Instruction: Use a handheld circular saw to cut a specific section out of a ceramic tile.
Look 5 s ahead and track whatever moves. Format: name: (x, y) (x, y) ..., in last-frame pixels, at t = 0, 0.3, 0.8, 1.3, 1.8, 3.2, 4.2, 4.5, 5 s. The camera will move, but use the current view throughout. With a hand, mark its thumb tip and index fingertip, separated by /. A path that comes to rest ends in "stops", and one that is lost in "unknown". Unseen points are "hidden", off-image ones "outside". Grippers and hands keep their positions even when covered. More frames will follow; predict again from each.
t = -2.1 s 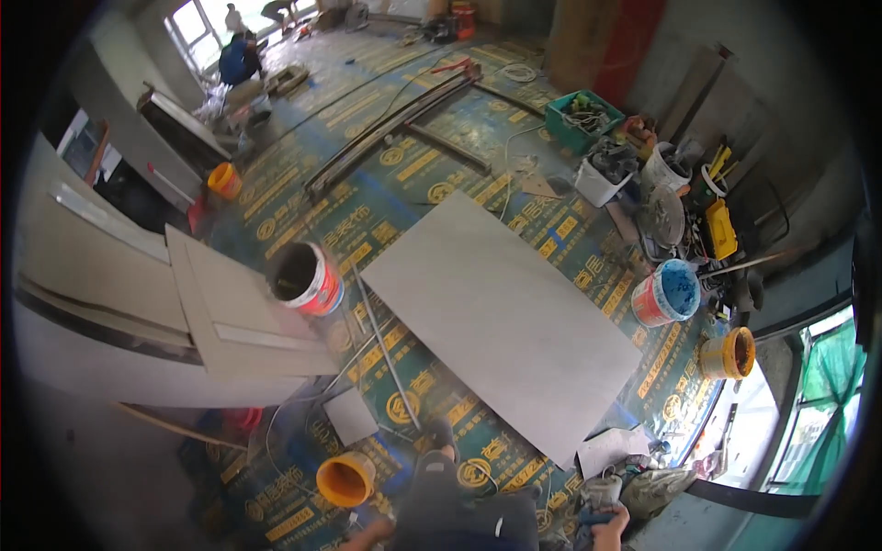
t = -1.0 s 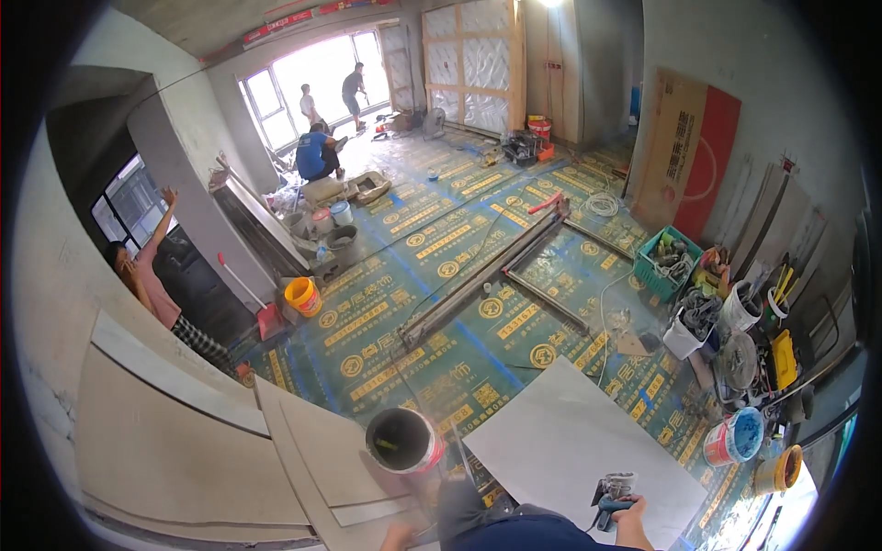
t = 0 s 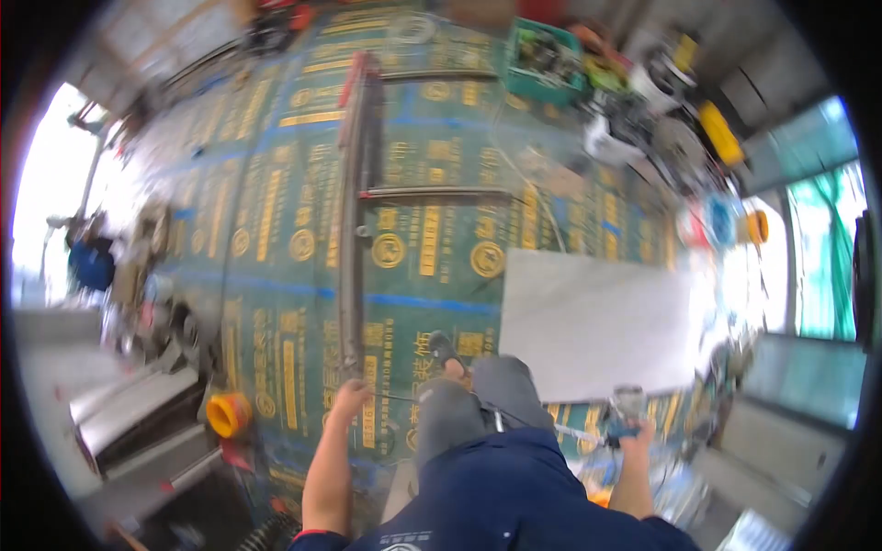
handheld circular saw with blue handle: (624, 413) (592, 374) (558, 305) (535, 258) (534, 256) stops
large grey ceramic tile: (599, 325) (599, 325) (599, 325) (599, 325) (571, 329) (573, 327) stops
left hand: (355, 396)/(353, 393) (347, 371)/(345, 372) (426, 312)/(422, 314) (493, 273)/(488, 280) (504, 268)/(495, 273) stops
right hand: (632, 411)/(632, 414) (610, 387)/(610, 386) (576, 305)/(573, 309) (547, 263)/(546, 267) (543, 259)/(542, 266) (541, 255)/(540, 259) stops

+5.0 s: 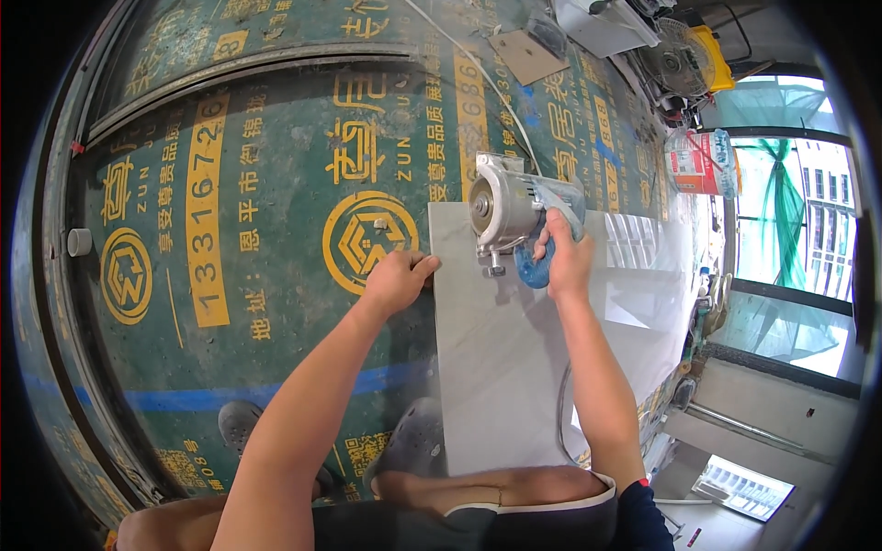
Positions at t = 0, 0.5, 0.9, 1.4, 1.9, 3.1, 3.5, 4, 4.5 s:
handheld circular saw with blue handle: (522, 214) (520, 210) (518, 213) (519, 218) (521, 222) (522, 239) (522, 243) (521, 247) (522, 250)
right hand: (553, 213)/(544, 217) (546, 207)/(536, 211) (548, 208)/(540, 208) (550, 216)/(544, 227) (550, 222)/(544, 237) (553, 237)/(547, 250) (552, 242)/(546, 252) (553, 248)/(547, 257) (552, 253)/(547, 262)

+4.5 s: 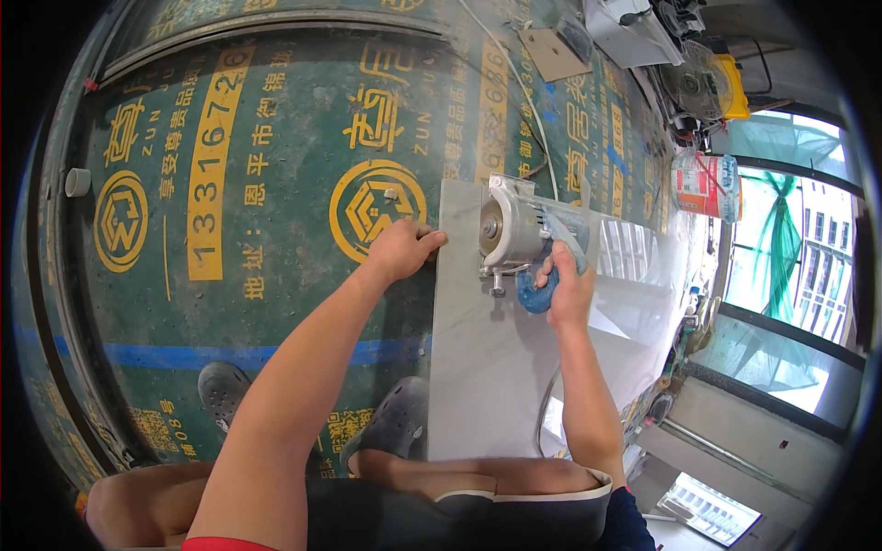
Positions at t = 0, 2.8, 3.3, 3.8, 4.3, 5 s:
handheld circular saw with blue handle: (529, 238) (527, 264) (526, 265) (525, 270) (525, 274) (525, 281)
right hand: (559, 244)/(552, 253) (559, 272)/(547, 282) (558, 275)/(548, 281) (557, 281)/(548, 287) unknown

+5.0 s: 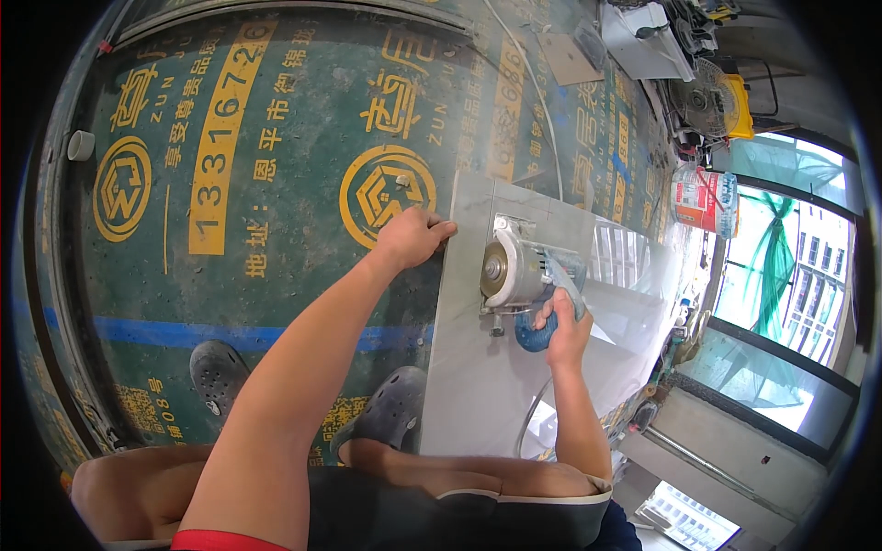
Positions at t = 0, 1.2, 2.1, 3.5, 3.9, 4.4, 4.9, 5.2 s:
handheld circular saw with blue handle: (529, 277) (527, 287) hidden hidden (522, 308) (522, 312) stops

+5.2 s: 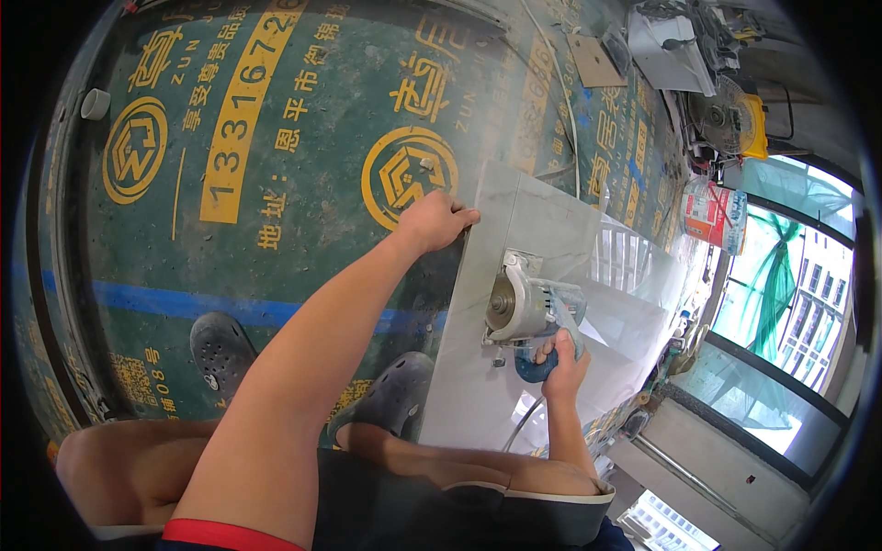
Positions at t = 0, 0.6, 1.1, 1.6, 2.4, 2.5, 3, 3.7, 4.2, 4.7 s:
handheld circular saw with blue handle: (533, 310) (531, 314) (530, 318) (530, 320) (526, 324) (526, 325) (525, 328) (538, 317) (573, 309) (586, 341)
large grey ceramic tile: (568, 313) (567, 314) (567, 313) (567, 313) (566, 313) (566, 314) (567, 314) (573, 313) (590, 302) (629, 322)

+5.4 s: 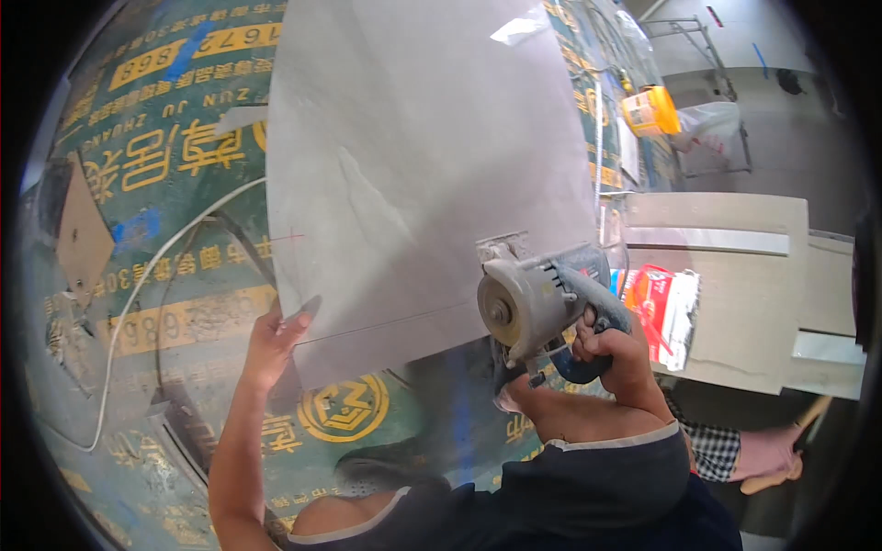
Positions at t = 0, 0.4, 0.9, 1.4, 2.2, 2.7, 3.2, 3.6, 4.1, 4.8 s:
handheld circular saw with blue handle: (543, 303) (540, 320) (536, 323) (531, 326) (527, 325) (526, 324) (524, 329) (524, 332) (525, 340) (522, 351)
large grey ceramic tile: (427, 165) (422, 200) (453, 197) (461, 203) (451, 208) (450, 209) (444, 208) stops
left hand: (308, 315)/(310, 319) (310, 317)/(308, 342) (302, 322)/(313, 317) (296, 318)/(308, 315) (298, 317)/(312, 323) (301, 320)/(314, 316) (308, 323)/(311, 312) (313, 324)/(319, 314) (324, 328)/(326, 315) (322, 329)/(326, 315)
right hand: (595, 340)/(589, 319) (580, 360)/(576, 344) (565, 348)/(562, 336) (557, 349)/(554, 338) (553, 347)/(551, 336) (553, 346)/(551, 334) (554, 350)/(552, 338) (556, 352)/(552, 340) (557, 357)/(554, 345) (552, 363)/(549, 352)

